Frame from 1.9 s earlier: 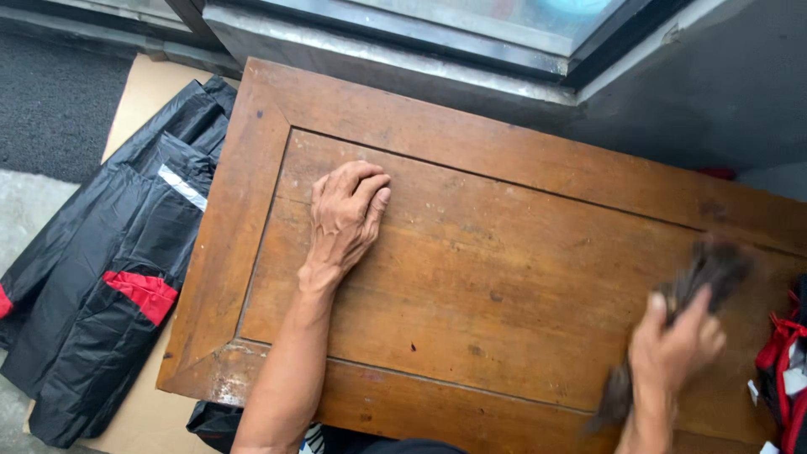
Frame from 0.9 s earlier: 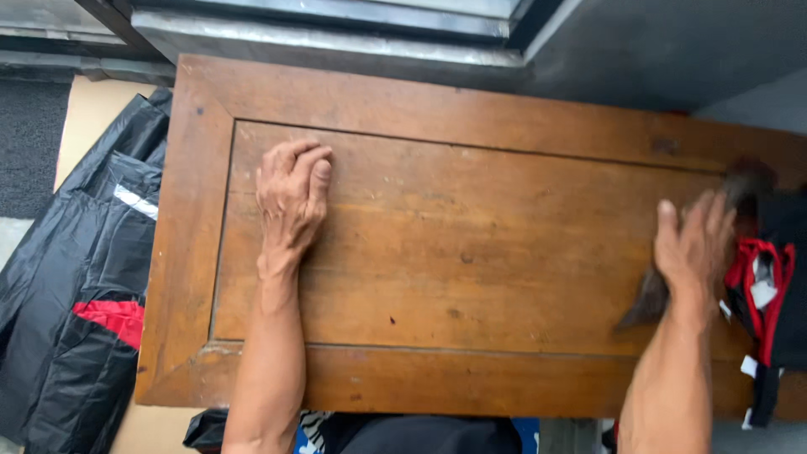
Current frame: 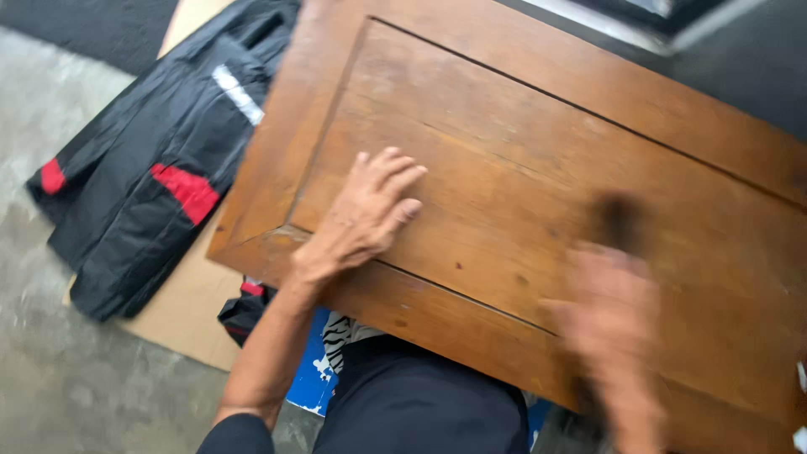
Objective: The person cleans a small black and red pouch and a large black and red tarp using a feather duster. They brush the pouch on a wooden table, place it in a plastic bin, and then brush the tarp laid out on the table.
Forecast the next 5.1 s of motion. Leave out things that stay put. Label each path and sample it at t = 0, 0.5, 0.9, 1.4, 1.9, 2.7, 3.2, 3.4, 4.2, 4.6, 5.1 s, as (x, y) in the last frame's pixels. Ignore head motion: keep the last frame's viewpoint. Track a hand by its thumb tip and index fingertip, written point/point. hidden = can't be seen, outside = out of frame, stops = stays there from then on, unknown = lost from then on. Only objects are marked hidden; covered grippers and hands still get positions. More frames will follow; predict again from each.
large black and red tarp with reflective stripes: hidden hidden hidden hidden hidden (19, 176) (19, 176) (19, 176) (97, 139) (101, 134) (135, 150)
folded black rain garment with red patch and white stripe: (170, 195) (170, 195) (170, 195) (170, 195) (170, 195) (182, 207) (212, 197) (200, 192) (205, 208) stops
left hand: (416, 212)/(423, 176) (417, 211)/(420, 170) (232, 234)/(227, 196) (227, 243)/(222, 236) (200, 191)/(142, 158) (186, 181)/(175, 187) (239, 174)/(230, 168) (220, 175)/(197, 168) (213, 143)/(188, 136) (186, 148)/(163, 144) (176, 158)/(174, 157)
right hand: (552, 313)/(577, 260) (613, 216)/(628, 183) (296, 229)/(293, 201) (212, 260)/(219, 228) (162, 247)/(183, 221) (168, 245)/(181, 216) (168, 244)/(178, 214) (168, 245)/(178, 215) (166, 240)/(175, 212) (162, 239)/(172, 212) (165, 236)/(173, 195)

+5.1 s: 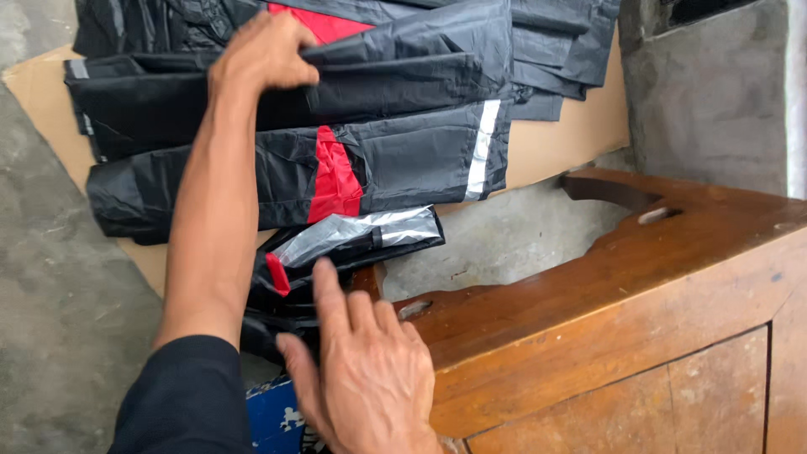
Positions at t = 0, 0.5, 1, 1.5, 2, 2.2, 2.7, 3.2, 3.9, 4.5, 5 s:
large black and red tarp with reflective stripes: (290, 82) (234, 221) outside hidden outside outside outside outside outside outside outside
left hand: (312, 85)/(310, 79) (316, 211)/(301, 204) (347, 420)/(333, 443) outside outside outside outside outside outside outside outside
right hand: (283, 345)/(326, 265) (278, 343)/(389, 247) (320, 316)/(371, 253) outside outside outside outside outside outside outside outside

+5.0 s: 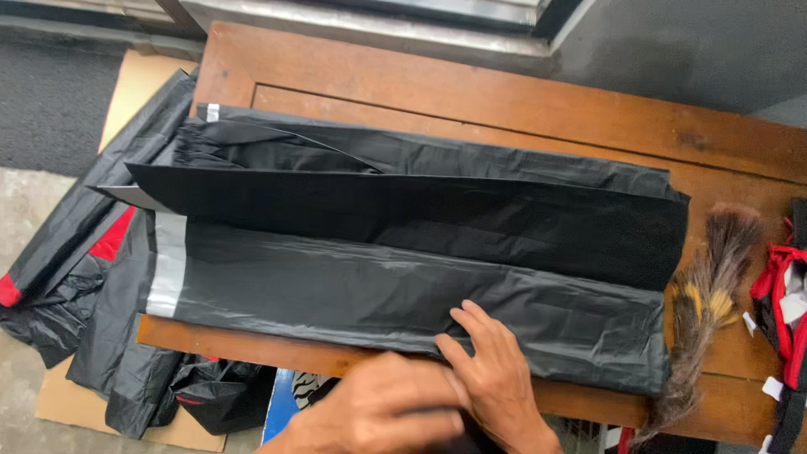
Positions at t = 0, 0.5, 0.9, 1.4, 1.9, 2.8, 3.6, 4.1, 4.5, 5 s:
feather duster: (700, 305) (700, 305) (700, 305) (700, 305) (700, 305) (700, 305) (700, 305) (700, 305) (727, 313) (482, 291)
large black and red tarp with reflective stripes: (416, 246) (410, 241) (415, 208) (410, 179) (424, 246) (428, 242) (447, 187) (447, 201) stops
left hand: (452, 446)/(459, 431) (412, 366)/(426, 335) (433, 302)/(443, 288) (422, 286)/(449, 270) outside (326, 316)/(346, 202) (336, 271)/(353, 158) (441, 259)/(451, 190) (434, 316)/(458, 206) (436, 316)/(456, 215)
right hand: (451, 355)/(443, 344) (496, 256)/(522, 195) (504, 185)/(505, 140) (554, 195)/(529, 191) (512, 453)/outside (505, 264)/(558, 197) (510, 206)/(570, 132) (545, 257)/(571, 212) (697, 381)/(744, 362) (496, 379)/(499, 335)

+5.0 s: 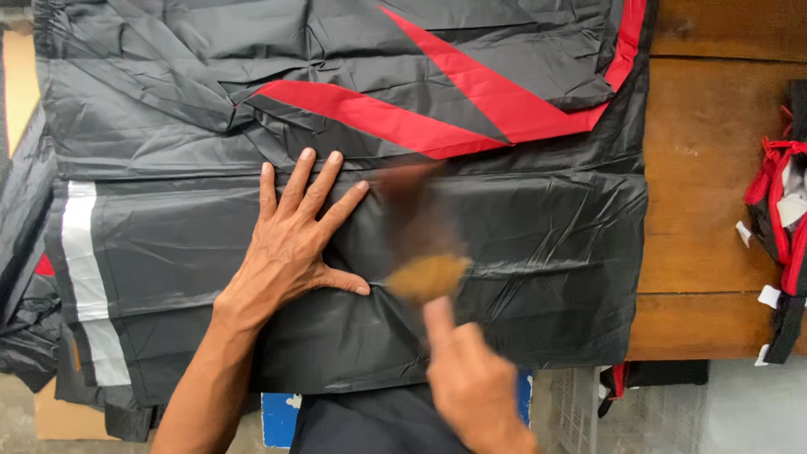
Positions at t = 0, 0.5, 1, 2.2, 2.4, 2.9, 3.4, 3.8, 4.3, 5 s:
feather duster: (425, 259) (520, 238) (335, 249) (160, 257) (185, 246) (579, 244) (242, 287) (632, 225) (450, 227) hidden
large black and red tarp with reflective stripes: (353, 177) (350, 172) (323, 185) (323, 185) (312, 189) (338, 171) (358, 172) (349, 170) (360, 165) (346, 151)
left hand: (373, 301)/(366, 190) (375, 289)/(366, 181) (363, 259)/(353, 171) (36, 167)/(28, 127) (142, 176)/(109, 129) (188, 171)/(138, 124) (179, 182)/(126, 133) (186, 186)/(135, 134) (323, 171)/(352, 123) (323, 105)/(333, 105)
right hand: (444, 352)/(440, 308) (502, 324)/(518, 282) (374, 314)/(348, 271) (218, 329)/(185, 287) (230, 309)/(190, 276) (547, 327)/(570, 297) (313, 343)/(278, 309) (592, 308)/(620, 273) (480, 319)/(476, 269) (338, 194)/(346, 186)

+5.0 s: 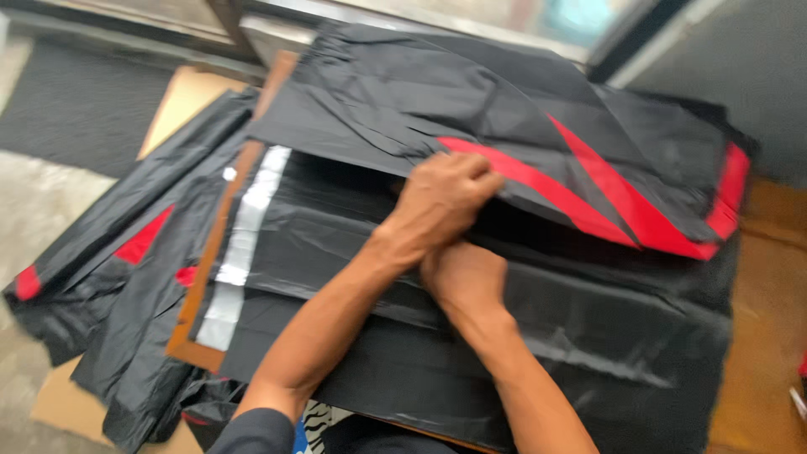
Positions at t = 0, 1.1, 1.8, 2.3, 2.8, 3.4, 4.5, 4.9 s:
feather duster: hidden (555, 261) (769, 414) (634, 324) (547, 185) (704, 214) (604, 182) (454, 134)
large black and red tarp with reflective stripes: (467, 227) (476, 237) (454, 288) (447, 291) (446, 281) (449, 276) (433, 279) (432, 264)
left hand: (487, 189)/(493, 192) (480, 201)/(487, 199) (446, 264)/(462, 265) (477, 259)/(467, 222) (496, 239)/(487, 181) (582, 261)/(580, 204) (522, 252)/(503, 190) (492, 238)/(474, 187)
right hand: (439, 258)/(443, 254) (538, 334)/(567, 285) outside (607, 412)/(629, 367) (539, 257)/(549, 221) (671, 285)/(692, 255) (615, 262)/(627, 230) (489, 201)/(478, 171)

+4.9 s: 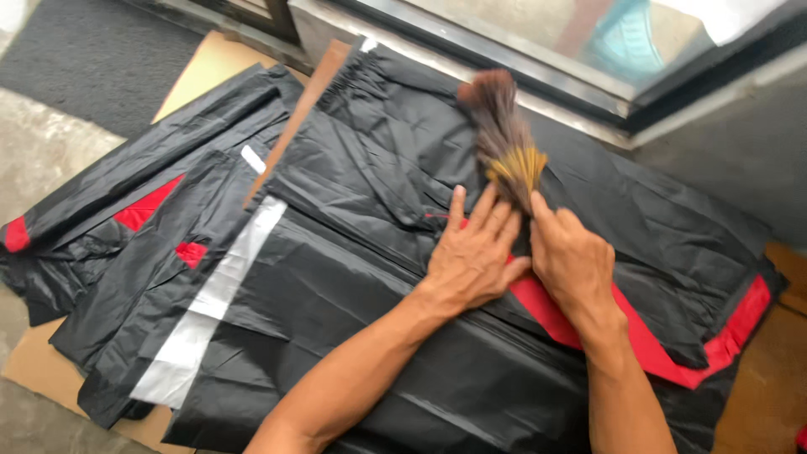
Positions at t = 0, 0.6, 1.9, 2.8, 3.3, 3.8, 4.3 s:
feather duster: (511, 158) (329, 146) (627, 111) (443, 431) (626, 336) (549, 322) (693, 384)
large black and red tarp with reflective stripes: (460, 284) (458, 280) (448, 284) (473, 295) (470, 301) stops
left hand: (533, 270)/(522, 215) (531, 264)/(520, 208) (194, 140)/(211, 118) (287, 240)/(272, 197) (256, 324)/(250, 292) (295, 254)/(266, 237) (283, 289)/(228, 210)
right hand: (535, 231)/(529, 199) (385, 210)/(379, 185) (593, 205)/(610, 195) outside/(480, 439) (589, 390)/(618, 385) (559, 397)/(572, 370) (640, 425)/(672, 428)

